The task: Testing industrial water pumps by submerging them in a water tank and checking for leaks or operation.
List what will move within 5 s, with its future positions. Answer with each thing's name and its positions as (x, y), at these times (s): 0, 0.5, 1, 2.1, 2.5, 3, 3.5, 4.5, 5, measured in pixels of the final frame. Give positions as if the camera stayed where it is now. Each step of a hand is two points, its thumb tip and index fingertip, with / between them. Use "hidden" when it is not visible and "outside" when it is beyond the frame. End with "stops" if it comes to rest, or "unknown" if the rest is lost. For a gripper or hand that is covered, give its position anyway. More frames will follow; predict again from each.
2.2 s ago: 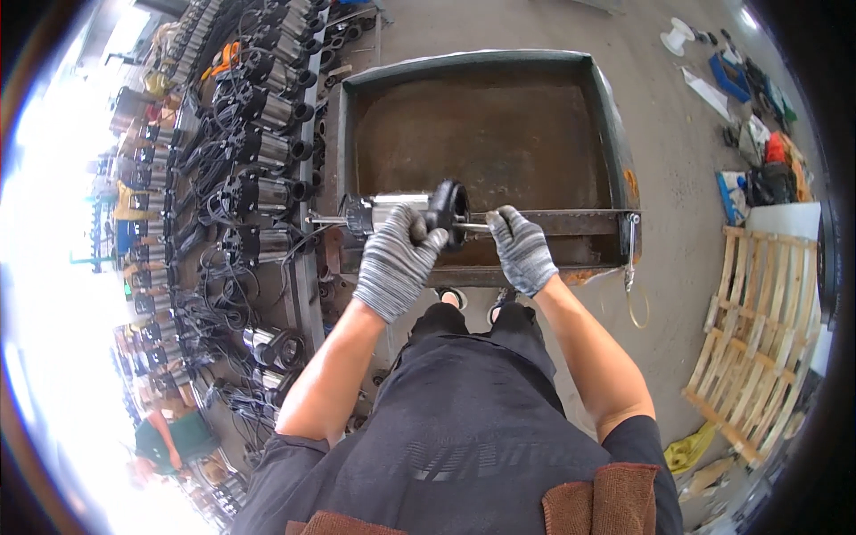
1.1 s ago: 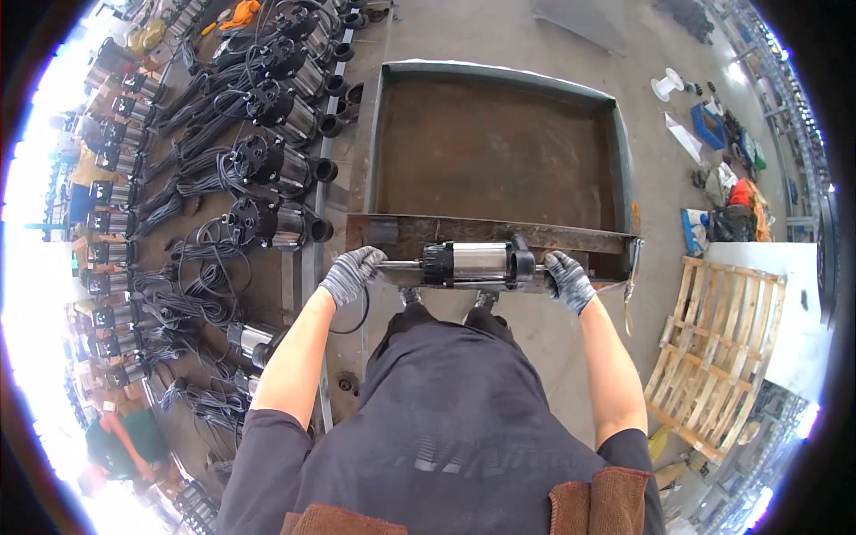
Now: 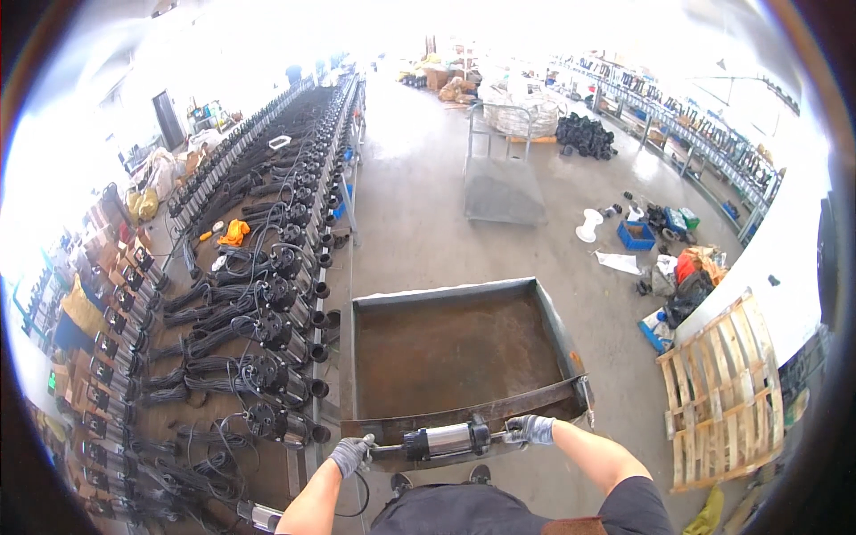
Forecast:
steel and black water pump with cable: (447, 440) (447, 438) (449, 440) (455, 440) (458, 439) (439, 440) (487, 427) (491, 425) (448, 436)
left hand: (376, 438)/(376, 447) (374, 445)/(372, 436) (374, 448)/(372, 439) (358, 435)/(353, 431) (346, 445)/(336, 433) (344, 452)/(340, 456) (392, 455)/(387, 454) (392, 435)/(389, 437) (346, 447)/(351, 449)
right hand: (502, 439)/(507, 438) (508, 431)/(512, 431) (507, 426)/(506, 429) (513, 422)/(509, 426) (516, 422)/(510, 419) (517, 431)/(514, 428) (584, 405)/(589, 401) (526, 411)/(530, 406) (497, 418)/(503, 412)

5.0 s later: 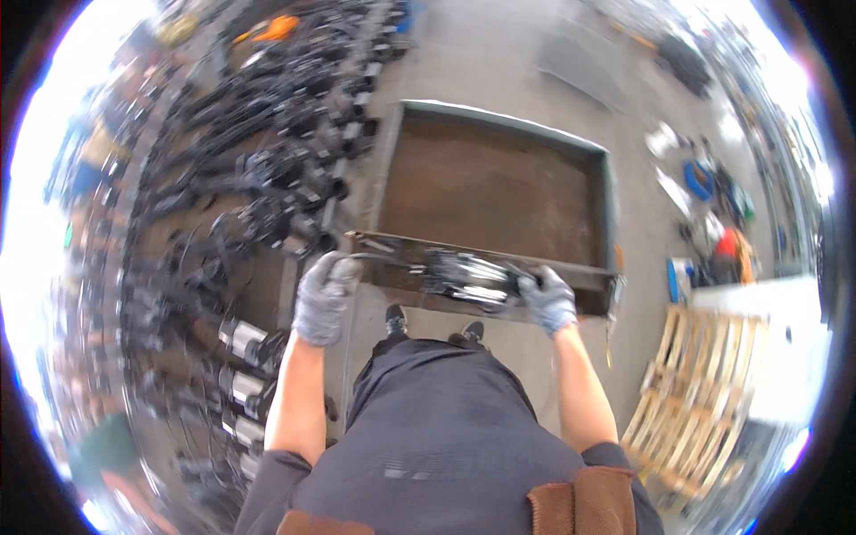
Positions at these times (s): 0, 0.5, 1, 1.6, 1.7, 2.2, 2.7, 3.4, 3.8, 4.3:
steel and black water pump with cable: (471, 280) (516, 283) (350, 298) (254, 285) (271, 280) (263, 280) stops
steel and black water pump with cable: (284, 226) (284, 226) (284, 226) (284, 226) (284, 226) (294, 226) (462, 268) (458, 282) (455, 279) (444, 277)
left hand: (354, 263)/(359, 267) (412, 258)/(404, 253) (167, 245)/(161, 255) (197, 273)/(178, 254) (207, 252)/(194, 243) (267, 198)/(285, 203) (417, 231)/(426, 226) (404, 265)/(394, 282) (423, 286)/(403, 270) (424, 292)/(397, 270)
right hand: (525, 280)/(533, 275) (550, 289)/(543, 280) (416, 297)/(418, 293) (265, 274)/(280, 288) (268, 262)/(286, 271) (435, 265)/(432, 269) (449, 245)/(439, 231) (490, 277)/(499, 263) (516, 278)/(525, 275) (599, 314)/(612, 315)

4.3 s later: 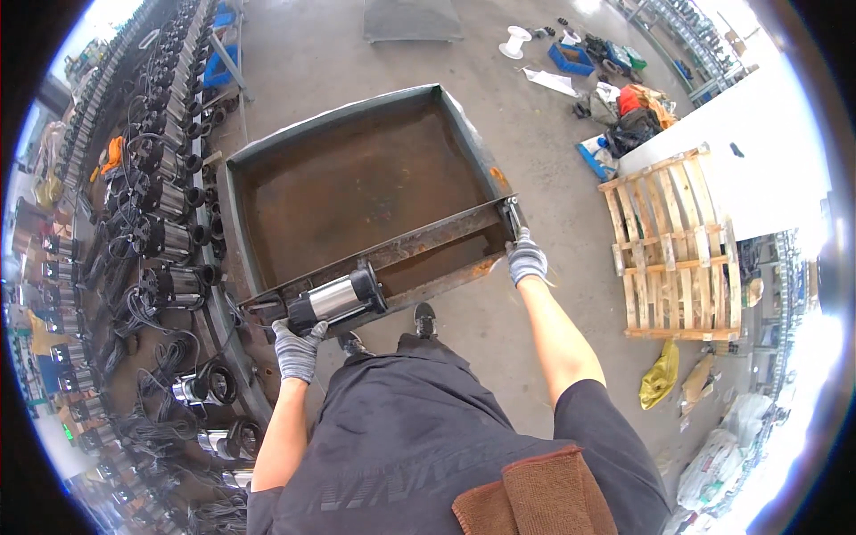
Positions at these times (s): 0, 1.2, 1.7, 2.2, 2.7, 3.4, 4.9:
right hand: (512, 241)/(527, 233) (402, 269)/(409, 269) (400, 268)/(403, 276) (403, 271)/(403, 277) (401, 259)/(408, 282) (393, 265)/(405, 276) (398, 268)/(402, 280)

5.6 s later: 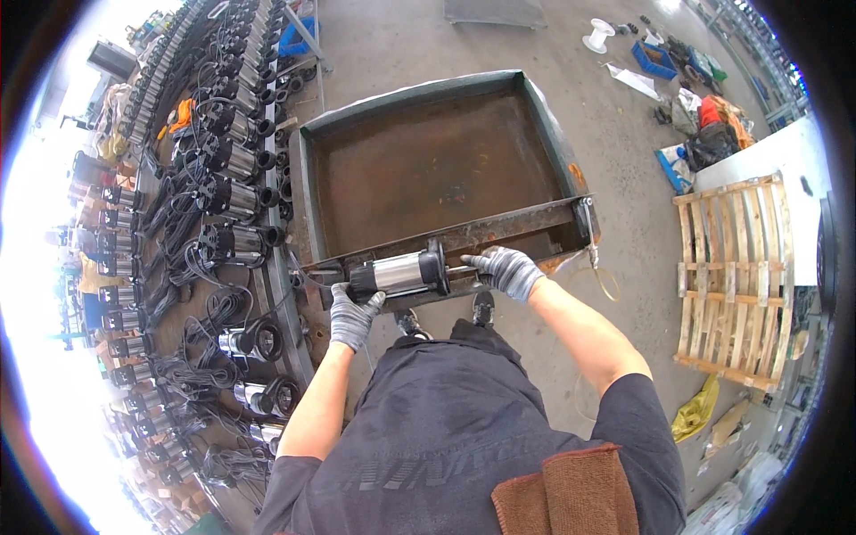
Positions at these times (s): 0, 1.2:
right hand: (482, 275)/(466, 258) (577, 220)/(600, 213)

